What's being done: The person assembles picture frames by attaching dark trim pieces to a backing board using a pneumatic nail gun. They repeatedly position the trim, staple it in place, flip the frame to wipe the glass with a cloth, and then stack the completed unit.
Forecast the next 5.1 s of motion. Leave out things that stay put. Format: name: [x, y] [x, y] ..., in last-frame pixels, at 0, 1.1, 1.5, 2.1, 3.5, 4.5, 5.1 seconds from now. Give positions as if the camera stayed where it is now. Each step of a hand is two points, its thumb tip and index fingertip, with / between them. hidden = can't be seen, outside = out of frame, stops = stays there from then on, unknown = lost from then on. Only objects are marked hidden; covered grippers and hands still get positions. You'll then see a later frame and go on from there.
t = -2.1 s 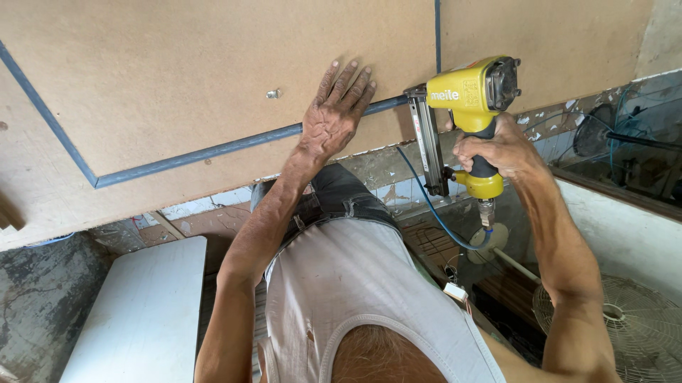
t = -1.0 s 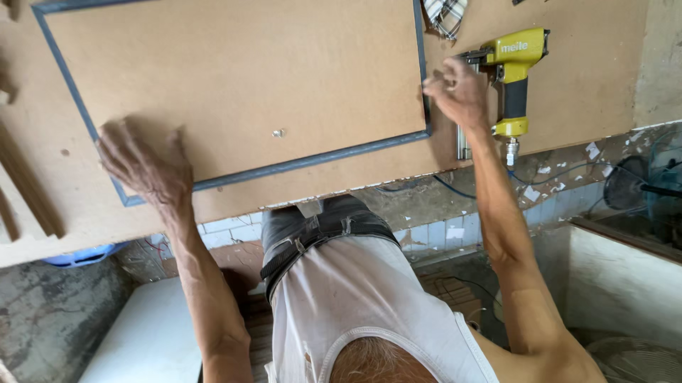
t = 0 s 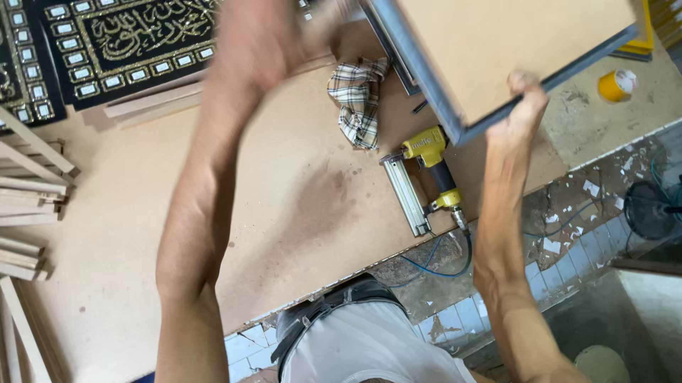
dark picture frame with backing board: [506, 37] outside stops
dark glazed picture frame with white inner border: hidden outside outside outside [244, 226] [253, 219] [247, 223]
plaid cloth: [357, 101] [357, 101] [357, 101] hidden hidden [164, 245] [312, 237]
right hand: [516, 87]/[523, 94] [282, 151]/[281, 150] outside outside unknown

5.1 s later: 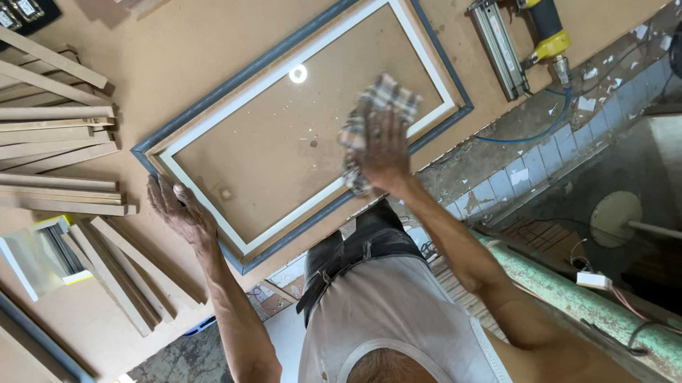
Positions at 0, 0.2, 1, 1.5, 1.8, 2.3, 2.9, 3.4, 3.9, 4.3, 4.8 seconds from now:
black and gold calligraphy panel with brown back: outside outside outside outside outside outside [293, 49] [309, 100] [301, 104] [300, 122] [304, 123]
plaid cloth: [378, 130] [410, 96] [302, 175] outside outside stops
left hand: [177, 187]/[162, 173] [182, 182]/[165, 173] [176, 169]/[152, 159] [117, 33]/[77, 20] outside outside [142, 147]/[150, 126] [214, 217]/[193, 207] [212, 212]/[187, 204] [175, 151]/[146, 130] [172, 131]/[152, 115]
right hand: [348, 148]/[366, 115] [387, 112]/[408, 63] [296, 164]/[283, 169] outside outside outside outside [434, 61]/[427, 21] [427, 65]/[426, 21] [455, 117]/[453, 76] [452, 117]/[455, 72]

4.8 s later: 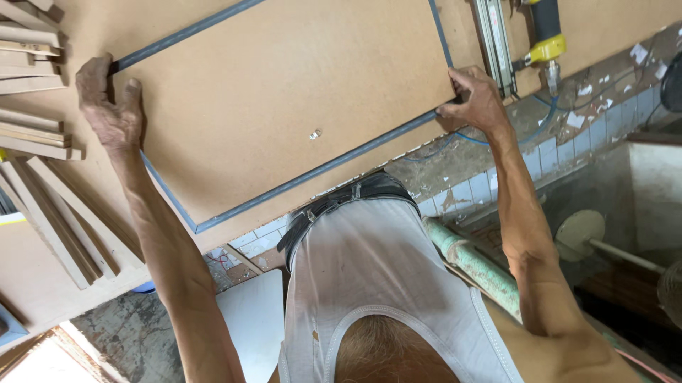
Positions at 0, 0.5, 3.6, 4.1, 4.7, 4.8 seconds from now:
yellow pneumatic nail gun: [535, 19] [535, 19] [490, 48] [481, 11] stops
dark glazed picture frame with white inner border: [286, 90] [283, 89] [275, 107] [277, 114] stops
black and gold calligraphy panel with brown back: [286, 90] [282, 89] [276, 103] [277, 110] stops
left hand: [132, 75]/[110, 53] [241, 213]/[176, 193] outside outside stops
right hand: [437, 108]/[448, 61] [400, 5]/outside [509, 68]/[504, 35] [502, 28]/outside [507, 25]/outside [508, 25]/outside

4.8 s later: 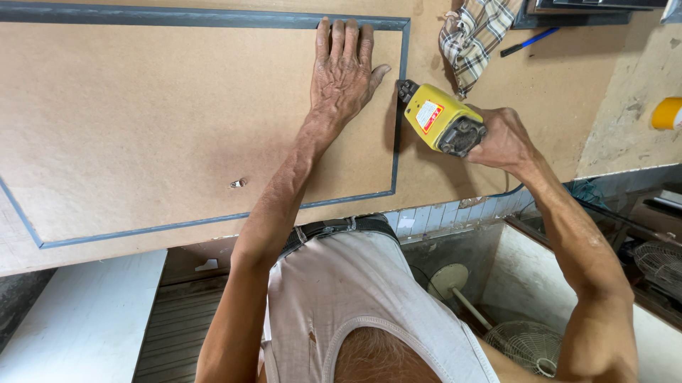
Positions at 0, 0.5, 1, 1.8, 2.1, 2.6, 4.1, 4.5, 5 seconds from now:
yellow pneumatic nail gun: [442, 120] [444, 79] [432, 83] [356, 74] [286, 76] [185, 41] [95, 87] [120, 165] [209, 202]
dark glazed picture frame with white inner border: [208, 126] [218, 120] [225, 123] [209, 122] [189, 124] [176, 123] [117, 137] [83, 139] [96, 139]
black and gold calligraphy panel with brown back: [208, 126] [218, 120] [225, 123] [209, 122] [189, 124] [171, 125] [113, 144] [63, 124] [96, 139]
left hand: [390, 67]/[366, 24] [233, 49]/[202, 11] [140, 39]/[96, 16] [145, 39]/[114, 20] [135, 68]/[72, 11] [135, 71]/[70, 3] [97, 156]/[53, 130] [107, 202]/[73, 185] [119, 214]/[83, 190]
right hand: [456, 143]/[457, 109] [431, 97]/[426, 72] [412, 97]/[412, 74] [329, 101]/[329, 74] [255, 104]/[251, 75] [146, 80]/[138, 49] [72, 151]/[59, 115] [100, 225]/[88, 190] [200, 247]/[188, 232]

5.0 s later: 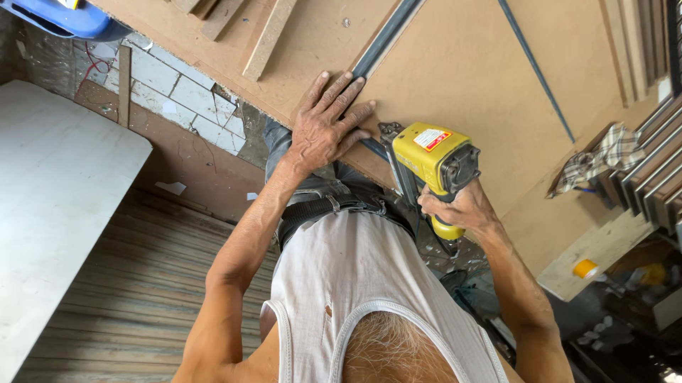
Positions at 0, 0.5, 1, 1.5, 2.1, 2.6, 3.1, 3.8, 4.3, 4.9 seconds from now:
yellow pneumatic nail gun: [432, 170] [415, 189] [454, 228] [456, 233] [489, 266] [492, 266] [533, 235] stops
dark glazed picture frame with white inner border: [469, 96] [464, 113] [455, 128] [432, 136] [416, 129] [413, 129] [440, 108] [440, 150] [648, 216] outside
black and gold calligraphy panel with brown back: [469, 96] [464, 113] [455, 128] [432, 136] [416, 129] [413, 129] [440, 108] [440, 150] [648, 216] outside
left hand: [366, 132]/[372, 101] [351, 129]/[367, 115] [354, 135]/[367, 110] [392, 168]/[412, 160] [426, 198]/[448, 192] [424, 198]/[447, 194] [420, 151]/[437, 146] [444, 14]/outside unknown
right hand: [424, 199]/[423, 183] [403, 217]/[407, 211] [433, 246]/[437, 242] [435, 253]/[438, 248] [463, 276]/[469, 261] [467, 276]/[472, 261] [522, 235]/[537, 233] [445, 232]/[445, 233] [582, 256]/[580, 258] outside/[663, 211]

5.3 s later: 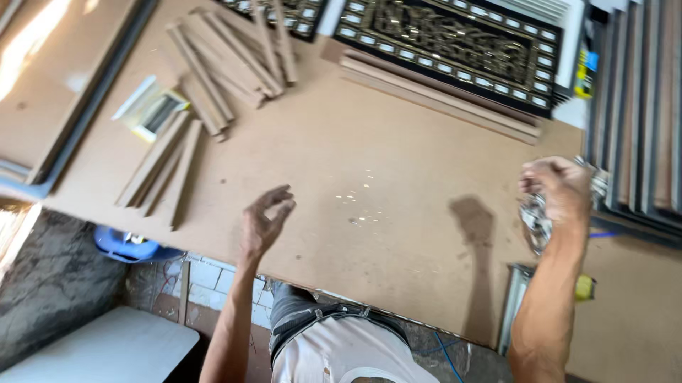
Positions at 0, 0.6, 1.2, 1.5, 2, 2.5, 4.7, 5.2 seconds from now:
plaid cloth: [541, 215] [541, 215] [541, 215] [541, 215] [541, 215] [551, 195] [382, 218] [320, 172]
dark glazed picture frame with white inner border: [53, 80] outside outside [260, 185] [374, 182] [362, 198] hidden [372, 193]
left hand: [289, 206]/[283, 188] [35, 171]/[1, 188] [11, 211]/[0, 204] [134, 182]/[149, 159] [233, 159]/[222, 170] [253, 156]/[252, 176] unknown
right hand: [537, 168]/[536, 168] outside [245, 3]/[265, 15] [548, 180]/[503, 161] [524, 255]/[522, 241] [524, 207]/[564, 192] [358, 251]/[370, 208] [298, 179]/[318, 142]

